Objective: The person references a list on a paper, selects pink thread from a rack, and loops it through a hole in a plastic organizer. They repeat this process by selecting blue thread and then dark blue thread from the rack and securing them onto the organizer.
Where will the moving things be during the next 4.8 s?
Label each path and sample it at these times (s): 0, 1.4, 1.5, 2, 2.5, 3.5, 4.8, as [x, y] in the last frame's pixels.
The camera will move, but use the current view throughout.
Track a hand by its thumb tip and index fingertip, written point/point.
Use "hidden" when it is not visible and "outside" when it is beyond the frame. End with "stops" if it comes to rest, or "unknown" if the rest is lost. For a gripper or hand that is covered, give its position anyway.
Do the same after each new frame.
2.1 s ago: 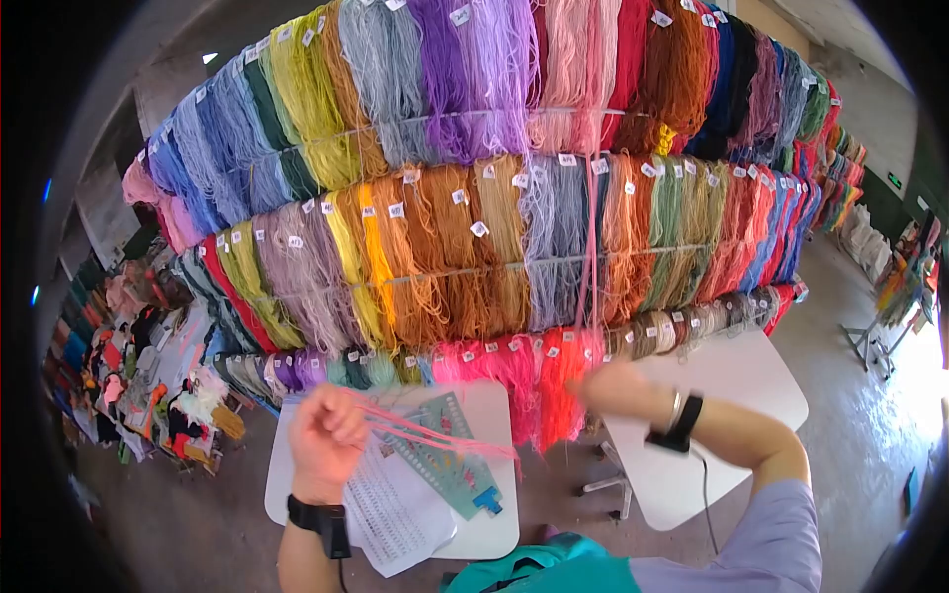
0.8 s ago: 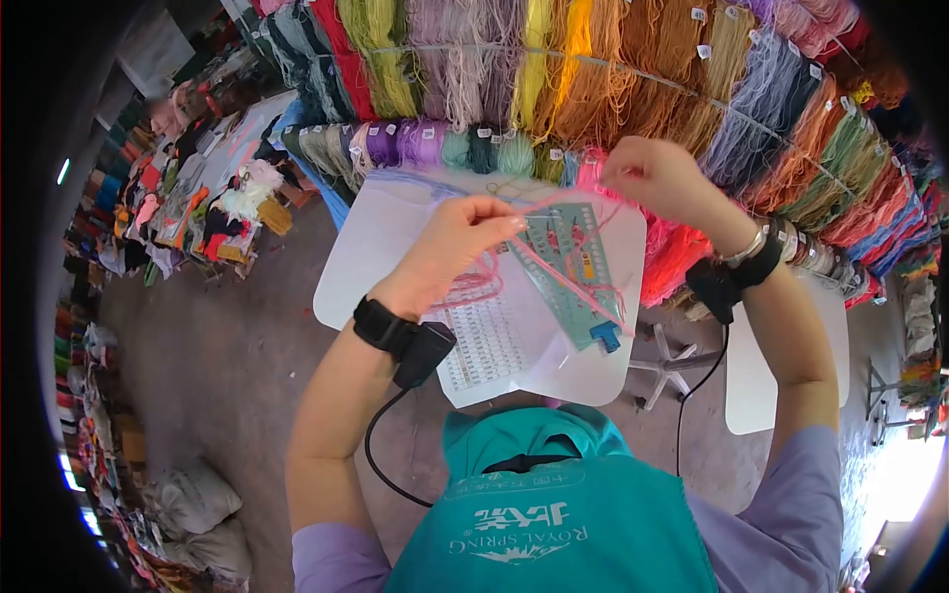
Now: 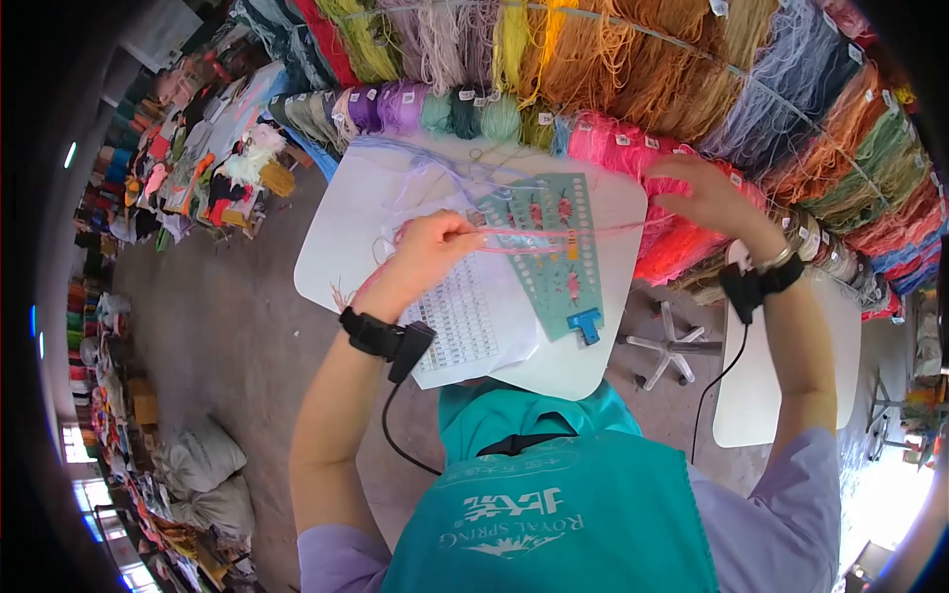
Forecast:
pink thread bundle: [497, 234] [403, 239] [405, 238] [400, 237] [401, 231] [360, 247] [339, 239]
left hand: [479, 241]/[472, 243] [487, 218]/[489, 209] [488, 217]/[490, 207] [480, 216]/[482, 220] [486, 215]/[489, 223] [256, 252]/[253, 261] [229, 241]/[244, 232]
right hand: [659, 201]/[650, 172] [506, 208]/[507, 208] [505, 209]/[506, 209] [501, 215]/[507, 212] [489, 217]/[506, 208] [502, 206]/[507, 200] [840, 139]/[835, 148]

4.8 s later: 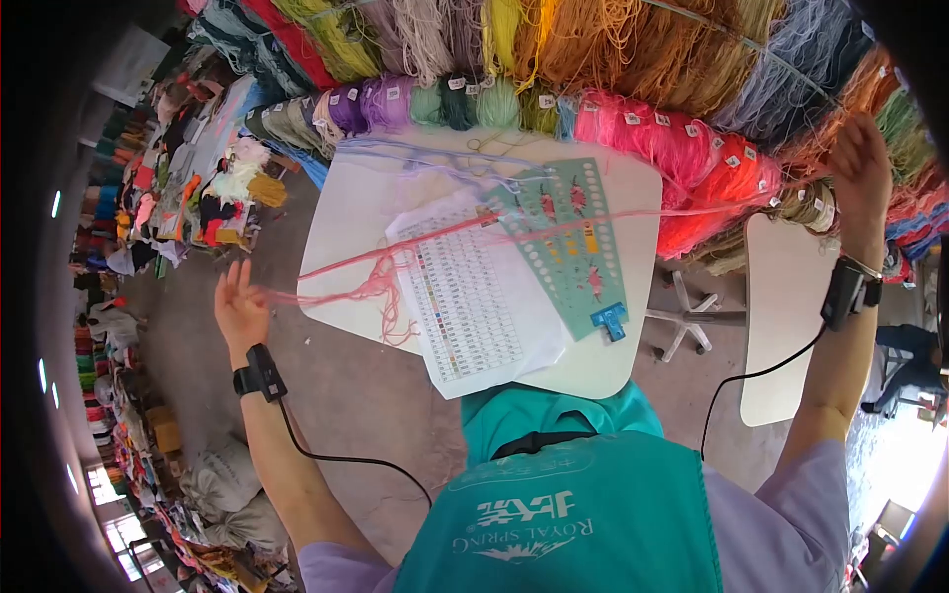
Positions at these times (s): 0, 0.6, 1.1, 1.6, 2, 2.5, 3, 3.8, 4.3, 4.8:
pink thread bundle: [526, 237] [560, 145] [480, 218] [578, 157] [583, 147] [602, 177] [509, 218] [474, 214] [526, 223] [493, 221]
left hand: [223, 275]/[237, 262] [509, 135]/[526, 111] [513, 129]/[529, 149] [434, 169]/[450, 176] [468, 169]/[485, 179] [531, 164]/[529, 121] [485, 176]/[488, 173] [439, 196]/[443, 197] [393, 191]/[400, 194] [481, 181]/[488, 187]
right hand: [864, 121]/[860, 131] [594, 79]/[600, 103] [575, 170]/[570, 194] [739, 145]/[747, 166] [760, 138]/[746, 146] [720, 14]/[716, 51] [690, 121]/[675, 110] [552, 232]/[538, 213] [651, 182]/[641, 158] [499, 218]/[485, 163]

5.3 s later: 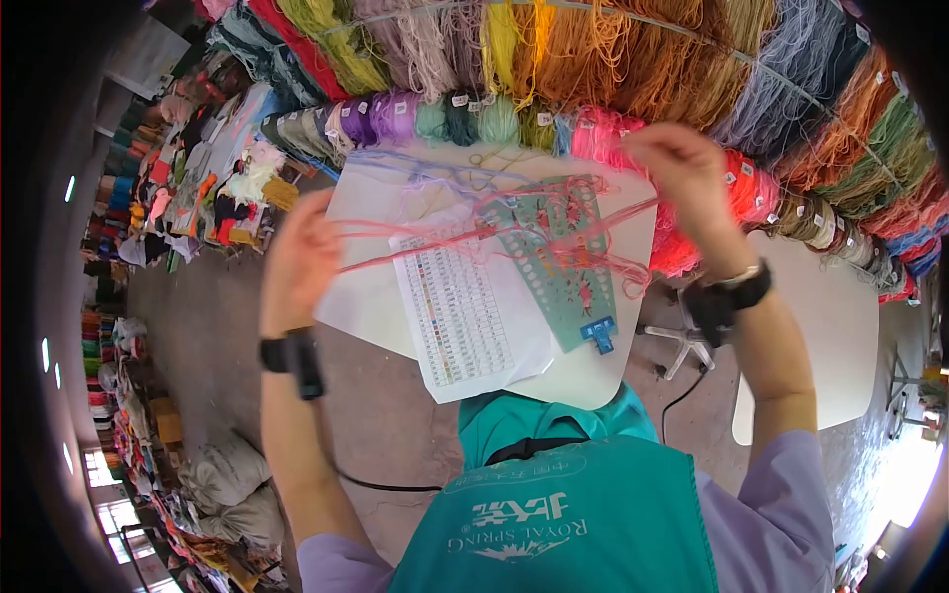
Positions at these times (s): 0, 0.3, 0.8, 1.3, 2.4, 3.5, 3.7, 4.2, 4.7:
pink thread bundle: [497, 230] [249, 308] [374, 294] [397, 283] [382, 291] [462, 214] [371, 224] [422, 235] [422, 235]
pink thread bundle: hidden [767, 231] [707, 226] [628, 224] hidden hidden hidden [468, 210] [463, 154]
left hand: [313, 201]/[329, 195] [142, 335]/[142, 328] [492, 216]/[504, 214] [518, 218]/[519, 208] [502, 210]/[506, 214] [419, 201]/[404, 216] [276, 225]/[276, 233] [343, 198]/[408, 179] [379, 228]/[377, 214]
right hand: [635, 150]/[624, 138] [860, 153]/[854, 136] [537, 204]/[537, 203] [539, 202]/[537, 201] [522, 214]/[534, 202] [521, 200]/[532, 198] [526, 202]/[534, 195] [477, 218]/[485, 206] [633, 54]/[621, 66]

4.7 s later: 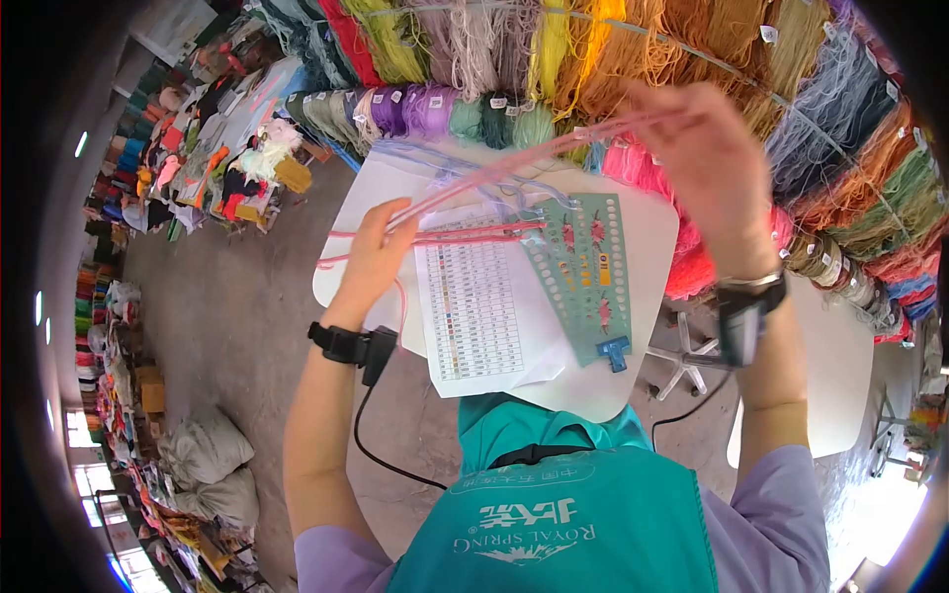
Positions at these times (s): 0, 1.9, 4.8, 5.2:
pink thread bundle: [519, 159] hidden hidden [249, 506]

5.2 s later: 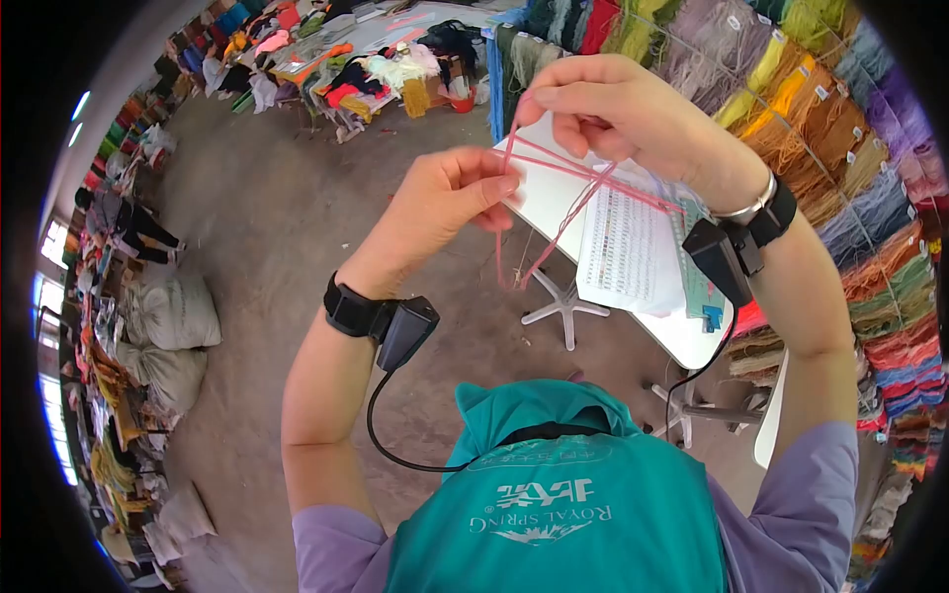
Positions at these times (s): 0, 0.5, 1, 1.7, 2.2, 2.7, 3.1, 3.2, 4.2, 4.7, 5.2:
pink thread bundle: [556, 208] [646, 188] [755, 265] [709, 227] [708, 224] [705, 217] [703, 219] [692, 212] [706, 218] stops
left hand: [501, 168]/[513, 162] [626, 83]/[633, 104] [715, 215]/[711, 223] [717, 224]/[715, 235] [717, 208]/[715, 211] [712, 215]/[712, 214] [709, 213]/[707, 216] [697, 203]/[696, 206] [718, 216]/[715, 219] [712, 203]/[712, 209] [714, 223]/[710, 220]
right hand: [551, 102]/[535, 123] [678, 201]/[666, 217] [824, 300]/[823, 295] [722, 237]/[721, 224] [718, 219]/[716, 220] [718, 220]/[717, 221] [714, 221]/[714, 223] [712, 219]/[713, 223] [718, 207]/[716, 214] [712, 205]/[713, 216] [721, 201]/[716, 210]

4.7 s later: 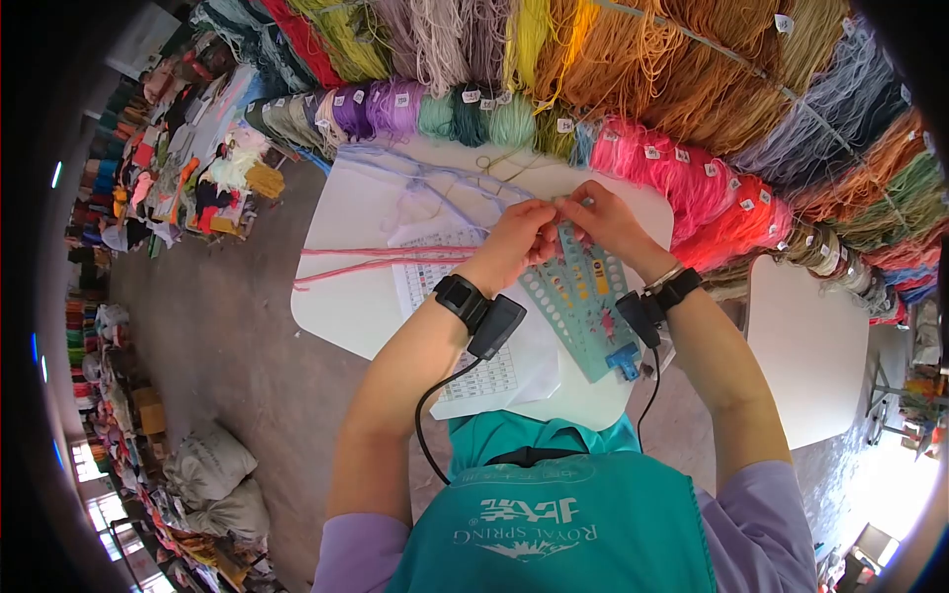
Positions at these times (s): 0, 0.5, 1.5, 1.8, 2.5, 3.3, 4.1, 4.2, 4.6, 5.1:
green plastic thread organizer: [584, 292] [589, 291] [571, 289] [568, 290] [569, 303] [578, 307] [593, 303] [596, 308] [607, 313] [676, 325]
printed paper list: [477, 341] [477, 341] [477, 341] [477, 341] [464, 322] [469, 330] [489, 366] [489, 366] [498, 374] [541, 381]
pink thread bundle: [383, 264] [383, 264] [383, 264] [409, 260] [422, 194] stops
pink thread bundle: [383, 251] [383, 251] [383, 251] [408, 249] [421, 185] stops
pink thread bundle: [558, 216] [569, 217] [430, 230] [422, 231] stops
left hand: [554, 209]/[558, 217] [573, 229]/[568, 223] [292, 237]/[293, 239] [370, 269]/[370, 250] [416, 294]/[420, 270] [428, 309]/[434, 287] [441, 367]/[422, 353] [439, 382]/[418, 380] [473, 409]/[482, 400] [515, 428]/[520, 413]
right hand: [560, 204]/[574, 208] [567, 199]/[571, 204] [568, 216]/[573, 205] [565, 222]/[570, 208] [540, 271]/[525, 237] [541, 303]/[519, 260] [631, 359]/[639, 356] [631, 362]/[640, 363] [642, 368]/[643, 364] [712, 398]/[710, 384]

